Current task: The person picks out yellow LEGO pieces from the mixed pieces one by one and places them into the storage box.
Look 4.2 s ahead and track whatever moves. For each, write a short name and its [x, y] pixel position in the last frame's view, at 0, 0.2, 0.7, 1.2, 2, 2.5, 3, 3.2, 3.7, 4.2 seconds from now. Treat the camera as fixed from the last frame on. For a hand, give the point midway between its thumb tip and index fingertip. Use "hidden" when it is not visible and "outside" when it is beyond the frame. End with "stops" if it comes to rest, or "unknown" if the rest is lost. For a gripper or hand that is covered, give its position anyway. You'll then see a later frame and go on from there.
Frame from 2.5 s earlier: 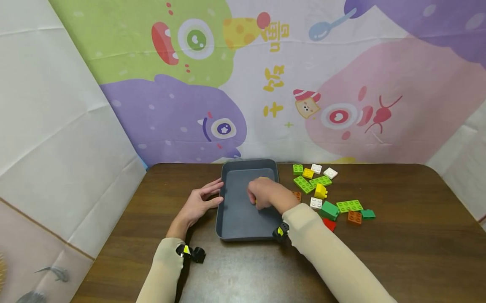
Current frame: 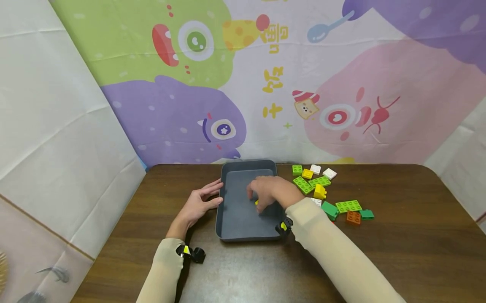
right hand: [251, 202] [252, 201] [252, 194] [251, 194] [259, 196] [271, 193] [283, 190] [289, 190] [302, 187] [304, 190]

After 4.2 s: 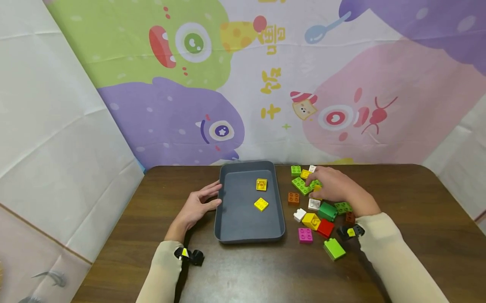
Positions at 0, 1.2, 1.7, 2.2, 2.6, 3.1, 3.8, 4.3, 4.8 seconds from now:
tall yellow LEGO brick: [317, 189] [318, 191] [319, 192] [318, 192] [318, 190] [318, 189] [317, 186] [315, 184] [311, 178]
right hand: [302, 190] [305, 196] [307, 196] [306, 197] [306, 195] [306, 193] [304, 189] [301, 187] [299, 180]

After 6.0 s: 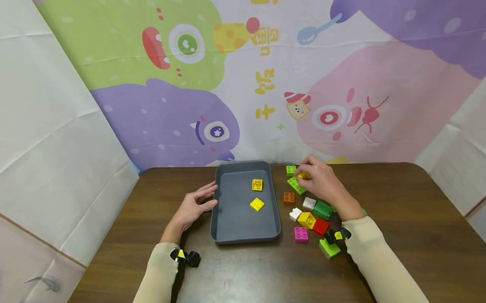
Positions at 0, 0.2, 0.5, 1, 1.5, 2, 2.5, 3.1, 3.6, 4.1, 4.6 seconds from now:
tall yellow LEGO brick: [303, 175] [301, 173] [299, 169] [296, 169] [291, 170] [286, 170] [281, 170] [275, 172] [268, 171] [263, 171] [256, 172]
right hand: [291, 177] [289, 176] [288, 171] [284, 171] [279, 173] [275, 172] [270, 172] [265, 174] [259, 174] [253, 174] [247, 174]

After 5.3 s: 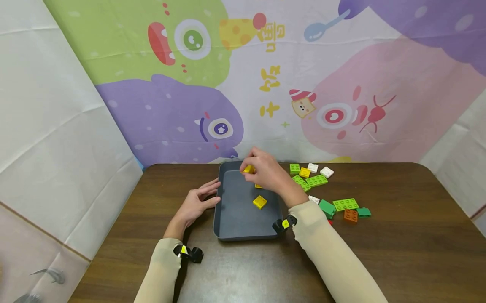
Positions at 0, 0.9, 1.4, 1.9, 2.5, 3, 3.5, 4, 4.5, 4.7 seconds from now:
tall yellow LEGO brick: [249, 170] [243, 187] [245, 197] [246, 202] [246, 204] stops
right hand: [240, 173] [237, 191] [237, 201] [239, 207] [240, 209] stops

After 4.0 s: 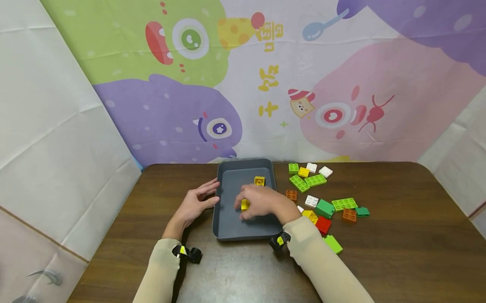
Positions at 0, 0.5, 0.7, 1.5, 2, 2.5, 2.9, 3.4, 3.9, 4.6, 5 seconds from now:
right hand: [236, 211] [236, 211] [236, 211] [238, 206] [237, 202] [238, 196] [238, 196] [241, 196] [249, 195] [262, 197] [267, 200]

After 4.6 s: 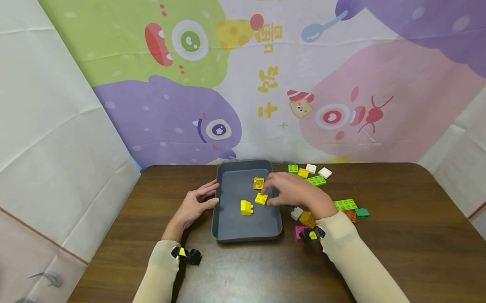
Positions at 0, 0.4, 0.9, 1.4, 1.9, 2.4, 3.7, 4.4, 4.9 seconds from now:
right hand: [262, 198] [267, 201] [276, 204] [286, 205] [296, 200] [298, 202] [299, 218] [297, 221] [297, 223]

